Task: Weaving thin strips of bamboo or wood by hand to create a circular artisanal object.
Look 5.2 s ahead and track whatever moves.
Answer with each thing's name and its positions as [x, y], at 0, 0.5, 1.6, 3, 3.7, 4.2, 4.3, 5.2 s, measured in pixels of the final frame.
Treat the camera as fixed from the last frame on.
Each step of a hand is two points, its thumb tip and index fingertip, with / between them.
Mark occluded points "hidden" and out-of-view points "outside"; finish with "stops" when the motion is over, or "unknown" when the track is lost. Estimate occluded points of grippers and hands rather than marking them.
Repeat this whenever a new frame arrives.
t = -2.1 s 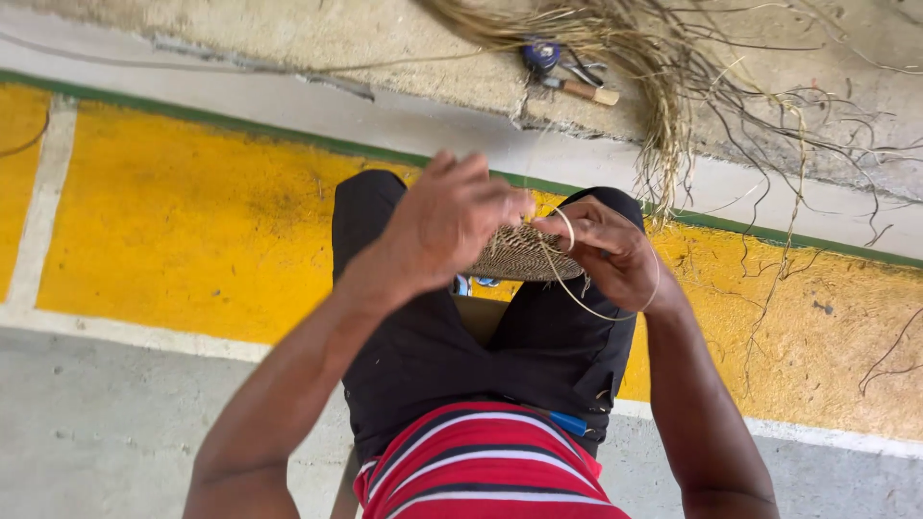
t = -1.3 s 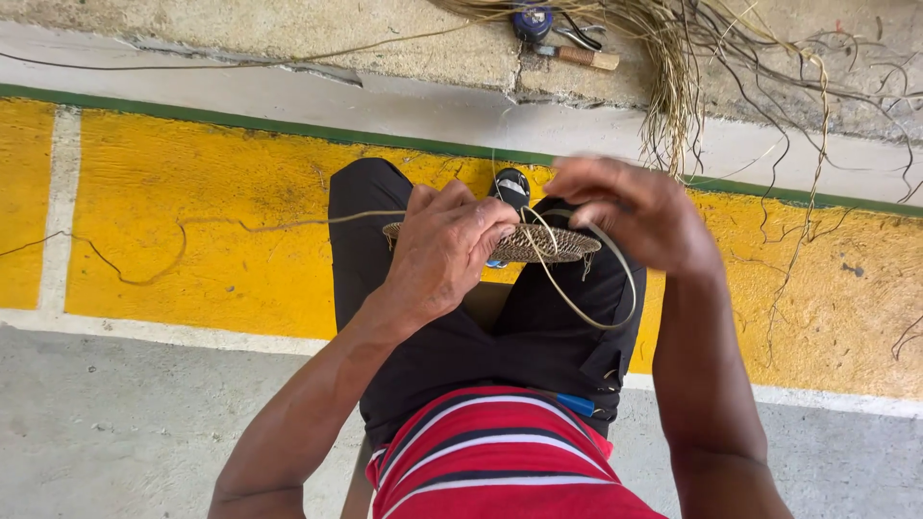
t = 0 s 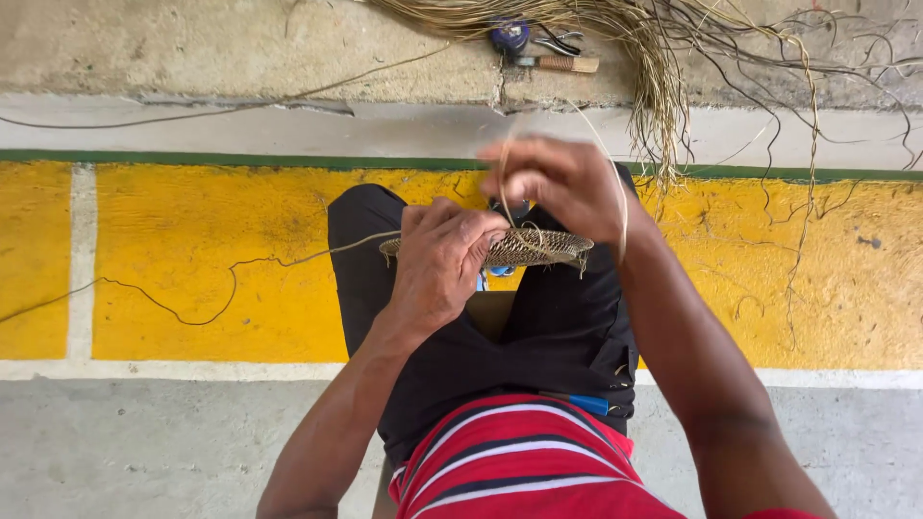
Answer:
pale thin weaving strip: [613, 180] [495, 139] hidden [595, 220] [591, 199] [620, 282] [604, 249] [603, 210]
long wavy brown strand: [231, 274] [224, 320] [208, 309] [206, 309] [208, 308] [216, 301] stops
left hand: [498, 239]/[505, 223] [499, 236]/[504, 220] [504, 226]/[520, 202] [498, 219]/[502, 182] [498, 220]/[497, 200] [504, 230]/[507, 216] [502, 229]/[505, 216] [507, 233]/[513, 212]
right hand: [508, 183]/[488, 156] [459, 89]/[452, 101] unknown

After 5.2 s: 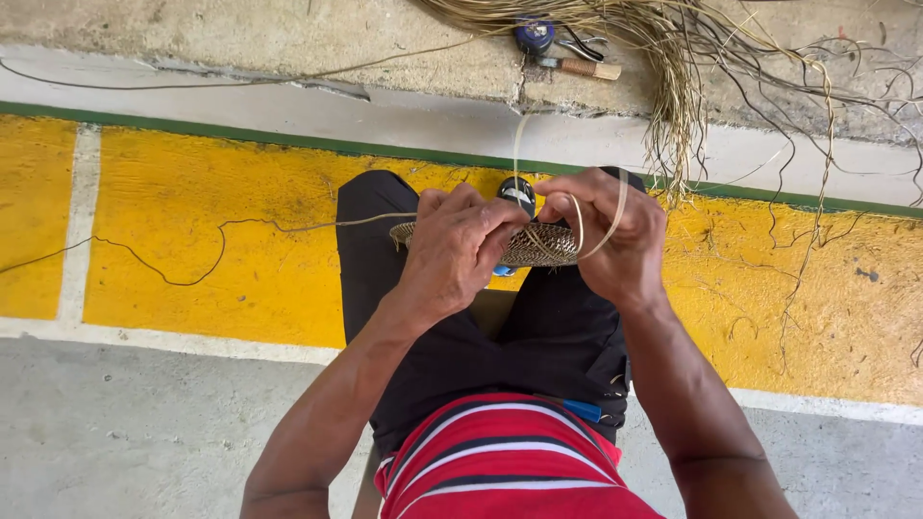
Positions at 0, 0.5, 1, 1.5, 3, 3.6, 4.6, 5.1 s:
pale thin weaving strip: [613, 223] [573, 217] [624, 312] [545, 143] [562, 378] [558, 146] [610, 215] [585, 211]
long wavy brown strand: [216, 262] [222, 274] [209, 269] [219, 275] [195, 269] [201, 269] [189, 270] [196, 278]
left hand: [516, 236]/[525, 216] [509, 246]/[534, 224] [512, 242]/[537, 223] [504, 233]/[522, 215] [512, 245]/[539, 222] [512, 241]/[541, 215] [511, 229]/[523, 193] [514, 229]/[516, 210]
right hand: [551, 193]/[540, 186] [512, 154]/[504, 160] [523, 175]/[513, 178] outside/[474, 26] [543, 191]/[524, 170] outside/[684, 20] [535, 241]/[544, 229] [530, 244]/[534, 229]

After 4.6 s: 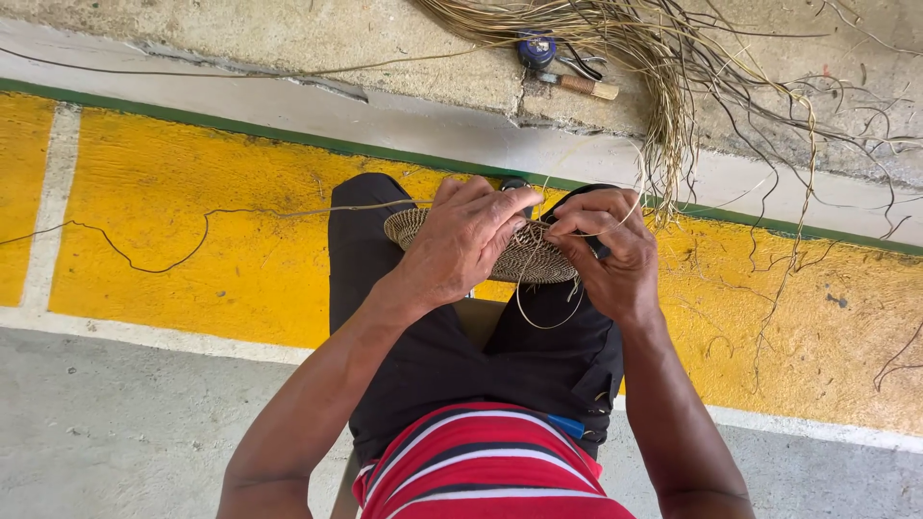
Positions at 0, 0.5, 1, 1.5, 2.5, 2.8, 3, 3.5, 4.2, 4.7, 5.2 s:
round woven disc: [489, 245] [490, 245] [505, 246] [506, 245] [503, 245] [505, 245] [507, 245] [508, 247] [509, 248] [509, 248] [503, 243]
pale thin weaving strip: [623, 219] [597, 214] [592, 243] [607, 242] [606, 107] [626, 337] [593, 165] [782, 313] [604, 396] [565, 163] [561, 164]
long wavy brown strand: [198, 245] [204, 254] [227, 254] [220, 244] [214, 241] [210, 249] [229, 234] [233, 244] [228, 241] [226, 232] [213, 243]
left hand: [523, 227]/[539, 191] [526, 227]/[530, 208] [529, 236]/[535, 222] [532, 237]/[541, 222] [520, 241]/[550, 224] [531, 246]/[557, 228] [529, 244]/[557, 229] [527, 240]/[548, 219] [521, 248]/[556, 229] [519, 247]/[558, 226] [521, 233]/[560, 208]
right hand: [545, 240]/[556, 229] [540, 244]/[545, 229] [543, 189]/[534, 186] [568, 216]/[561, 198] [570, 70]/[549, 61] [573, 162]/[563, 160] [552, 54]/[542, 59] [742, 112]/[694, 106] [549, 197]/[537, 190] [639, 7]/[615, 21] unknown

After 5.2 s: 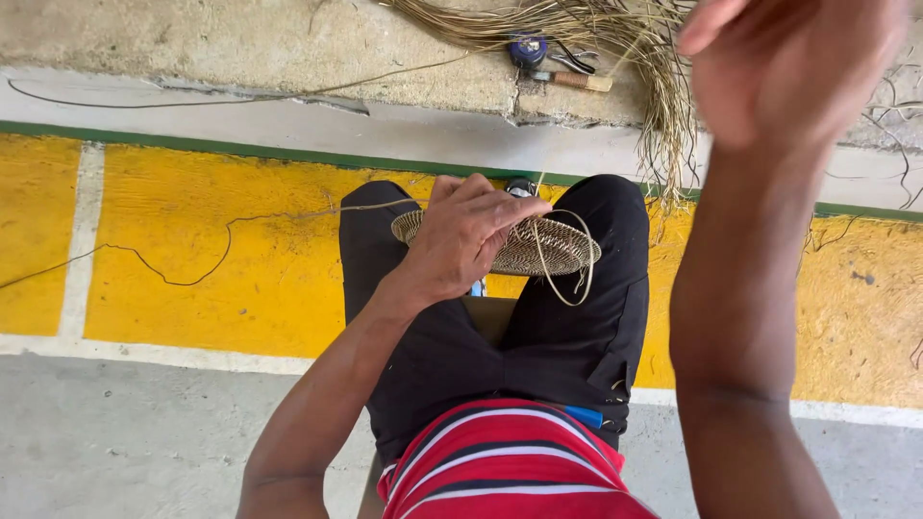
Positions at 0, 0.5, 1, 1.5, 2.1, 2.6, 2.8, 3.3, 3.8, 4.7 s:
pale thin weaving strip: [548, 162] [543, 162] [552, 208] [625, 200] [620, 206] [608, 262] [593, 233] [571, 230] [529, 131] [715, 271]
long wavy brown strand: [221, 261] [217, 261] [224, 268] [221, 264] [229, 263] [237, 260] [238, 264] [242, 268] [234, 261] [242, 258]
left hand: [514, 232]/[548, 204] [515, 219]/[526, 198] [518, 221]/[523, 205] [518, 222]/[525, 207] [517, 225]/[524, 207] [516, 239]/[523, 223] [519, 240]/[528, 225] [507, 243]/[539, 220] [506, 247]/[541, 226] [517, 241]/[529, 220]

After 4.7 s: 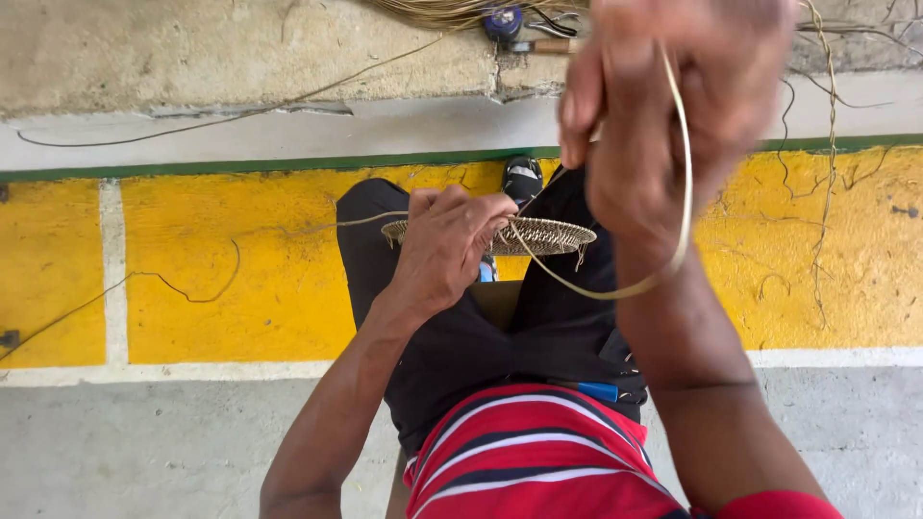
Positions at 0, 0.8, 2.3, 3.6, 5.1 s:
round woven disc: [489, 235] [487, 255] [473, 248] [493, 233] [489, 242]
pale thin weaving strip: [678, 252] [537, 324] [617, 221] [533, 131] [668, 343]
long wavy brown strand: [228, 283] [224, 278] [210, 277] [236, 273] [229, 290]
left hand: [502, 233]/[511, 211] [496, 271]/[521, 243] [509, 242]/[520, 222] [511, 223]/[541, 203] [538, 227]/[525, 201]
right hand: [630, 42]/[614, 9] [532, 110]/[522, 121] [538, 241]/[544, 229] [554, 18]/[540, 25] [548, 221]/[540, 217]

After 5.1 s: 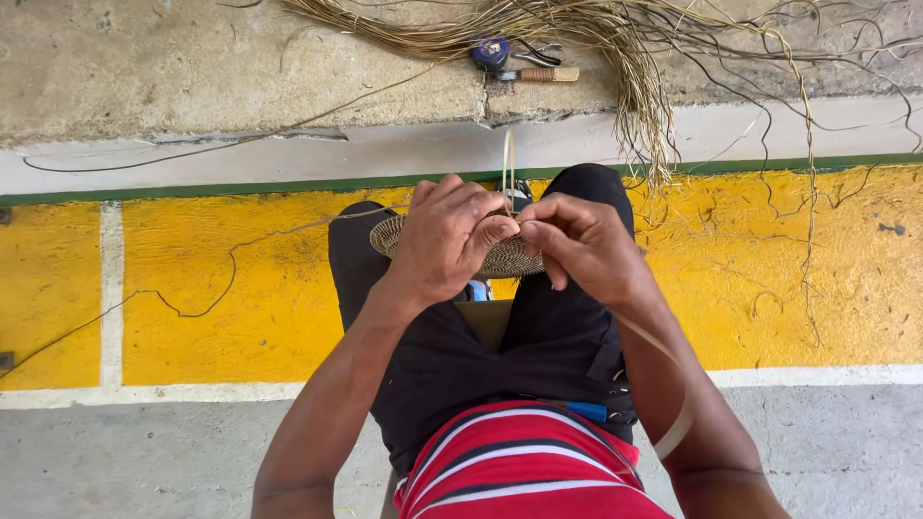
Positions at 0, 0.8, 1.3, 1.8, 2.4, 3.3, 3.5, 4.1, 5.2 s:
pale thin weaving strip: [649, 339] [498, 151] [618, 236] [582, 383] [540, 129] [591, 171] [589, 186] [511, 126] [458, 133]
long wavy brown strand: [224, 293] [212, 284] [212, 284] [209, 278] [213, 268] [234, 278] [234, 281] [238, 300] [203, 292]
left hand: [517, 229]/[506, 206] [493, 215]/[501, 204] [487, 217]/[502, 197] [483, 223]/[508, 195] [488, 236]/[517, 210] [491, 221]/[515, 202] [490, 219]/[517, 203] [492, 209]/[502, 187] [491, 199]/[493, 197]
right hand: [530, 225]/[523, 222] [557, 239]/[559, 234] [527, 215]/[531, 214] [520, 227]/[517, 212] [574, 35]/[561, 57] [524, 188]/[506, 167] [521, 166]/[507, 160] outside [613, 249]/[614, 228]

